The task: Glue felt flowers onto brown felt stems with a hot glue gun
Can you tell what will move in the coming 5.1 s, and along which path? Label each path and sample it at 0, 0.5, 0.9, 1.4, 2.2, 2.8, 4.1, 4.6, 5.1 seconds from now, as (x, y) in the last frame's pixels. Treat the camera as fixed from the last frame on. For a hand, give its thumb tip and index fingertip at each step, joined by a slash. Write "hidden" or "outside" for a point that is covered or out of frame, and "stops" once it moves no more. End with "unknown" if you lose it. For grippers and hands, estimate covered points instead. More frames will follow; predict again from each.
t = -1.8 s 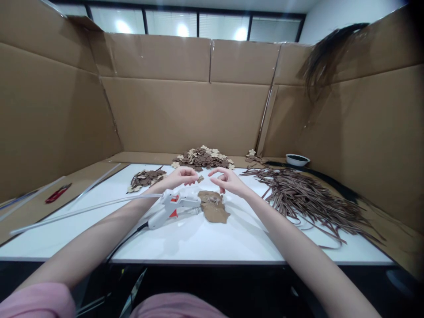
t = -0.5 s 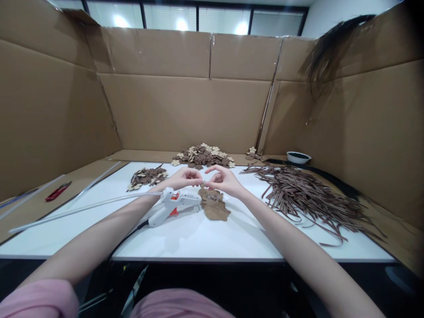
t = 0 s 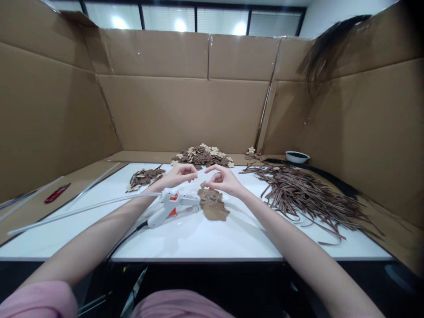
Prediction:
small tan felt piece: (203, 185) (202, 186) (202, 184) (208, 180) (207, 188) (203, 184) (187, 185) stops
left hand: (199, 177)/(196, 179) (203, 184)/(201, 185) (205, 181)/(201, 184) (196, 172)/(194, 176) (205, 185)/(203, 189) (203, 183)/(202, 185) (182, 173)/(182, 176) (182, 176)/(184, 176) (181, 178)/(186, 176)
right hand: (206, 186)/(206, 175) (205, 187)/(205, 176) (205, 186)/(204, 175) (211, 182)/(212, 173) (211, 187)/(213, 180) (206, 185)/(208, 177) (220, 167)/(218, 174) (226, 166)/(224, 171) (239, 162)/(238, 165)

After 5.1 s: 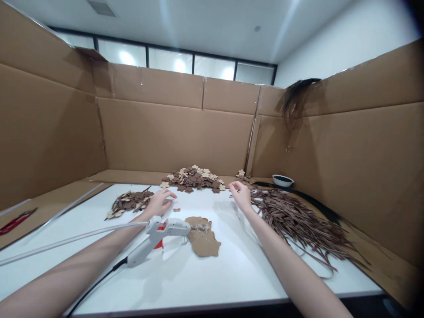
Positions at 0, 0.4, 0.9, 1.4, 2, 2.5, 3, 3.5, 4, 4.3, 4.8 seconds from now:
brown felt stem strip: hidden hidden hidden (255, 193) (249, 185) (202, 206) (197, 204) (194, 205) (193, 210) (192, 214) (191, 213)
left hand: (171, 201)/(176, 199) (171, 201)/(176, 200) (170, 201)/(175, 199) (171, 202)/(176, 200) (176, 192)/(178, 192) (190, 191)/(187, 193) (188, 193)/(188, 191) (184, 194)/(184, 193) (187, 194)/(188, 198) (190, 203)/(189, 200) (186, 199)/(185, 194)
right hand: (230, 185)/(229, 189) (250, 197)/(252, 192) (258, 202)/(253, 200) (255, 190)/(253, 192) (243, 171)/(244, 177) (180, 197)/(184, 198) (190, 205)/(193, 206) (190, 205)/(190, 207) (188, 204)/(189, 202) (186, 210)/(193, 201) (189, 209)/(187, 213)

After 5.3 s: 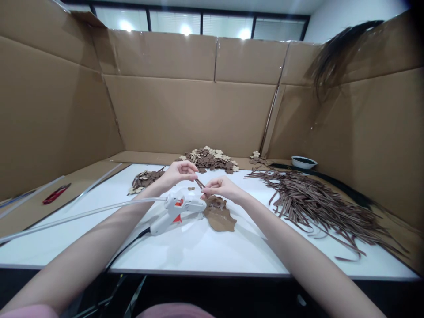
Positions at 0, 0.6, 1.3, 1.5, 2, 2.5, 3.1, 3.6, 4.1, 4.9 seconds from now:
brown felt stem strip: (204, 191) (204, 191) (207, 195) (209, 195) (210, 194) (214, 187) (214, 188) (214, 188) (214, 192) (212, 193)
tan and brown felt flower: hidden hidden hidden hidden hidden (182, 165) (188, 173) (191, 177) (204, 177) (204, 179)
left hand: (199, 178)/(197, 172) (199, 177)/(197, 173) (207, 184)/(203, 181) (207, 183)/(204, 180) (205, 180)/(203, 176) (184, 171)/(186, 166) (189, 180)/(192, 175) (189, 177)/(195, 174) (203, 178)/(204, 171) (199, 180)/(201, 178)
right hand: (203, 192)/(204, 195) (203, 192)/(204, 196) (202, 189)/(202, 193) (203, 189)/(203, 193) (203, 187)/(205, 191) (207, 180)/(208, 184) (207, 180)/(208, 184) (206, 181)/(208, 185) (205, 183)/(206, 187) (205, 186)/(205, 189)

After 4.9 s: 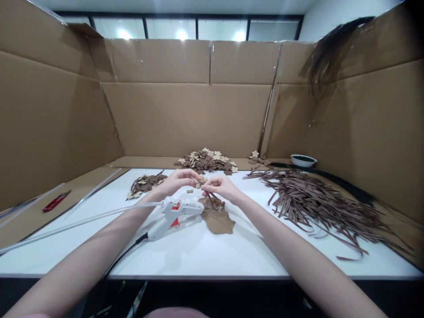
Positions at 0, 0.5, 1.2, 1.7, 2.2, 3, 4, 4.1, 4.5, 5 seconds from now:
left hand: (196, 183)/(199, 180) (200, 184)/(197, 179) (201, 184)/(201, 178) (202, 186)/(202, 179) (204, 187)/(202, 179) (199, 182)/(197, 175) (200, 181)/(198, 175) (200, 181)/(199, 175) stops

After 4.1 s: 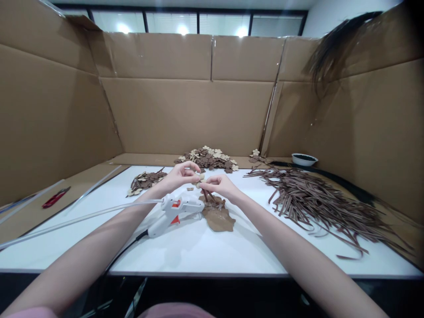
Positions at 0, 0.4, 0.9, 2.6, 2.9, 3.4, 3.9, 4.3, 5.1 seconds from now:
white hot glue gun: (175, 209) (175, 209) (175, 209) (175, 209) (175, 209) (176, 209) (172, 190) (194, 177) (188, 182)
brown felt stem strip: (207, 194) (208, 194) (207, 194) (209, 194) (209, 195) (209, 195) (223, 190) stops
tan and brown felt flower: (201, 179) (202, 179) (202, 179) (205, 181) (205, 181) (206, 180) (220, 176) stops
left hand: (200, 179)/(199, 172) (203, 180)/(200, 173) (203, 180)/(200, 172) (141, 227)/(157, 220) (148, 234)/(163, 214) (173, 225)/(179, 217) (175, 205)/(180, 198) (200, 193)/(203, 185) (193, 196)/(194, 192)
right hand: (200, 186)/(202, 191) (200, 186)/(202, 189) (200, 186)/(203, 188) (206, 189)/(205, 182) (205, 189)/(206, 184) (206, 188)/(206, 181) (220, 183)/(222, 180) (220, 186)/(218, 181) (221, 187)/(221, 183)

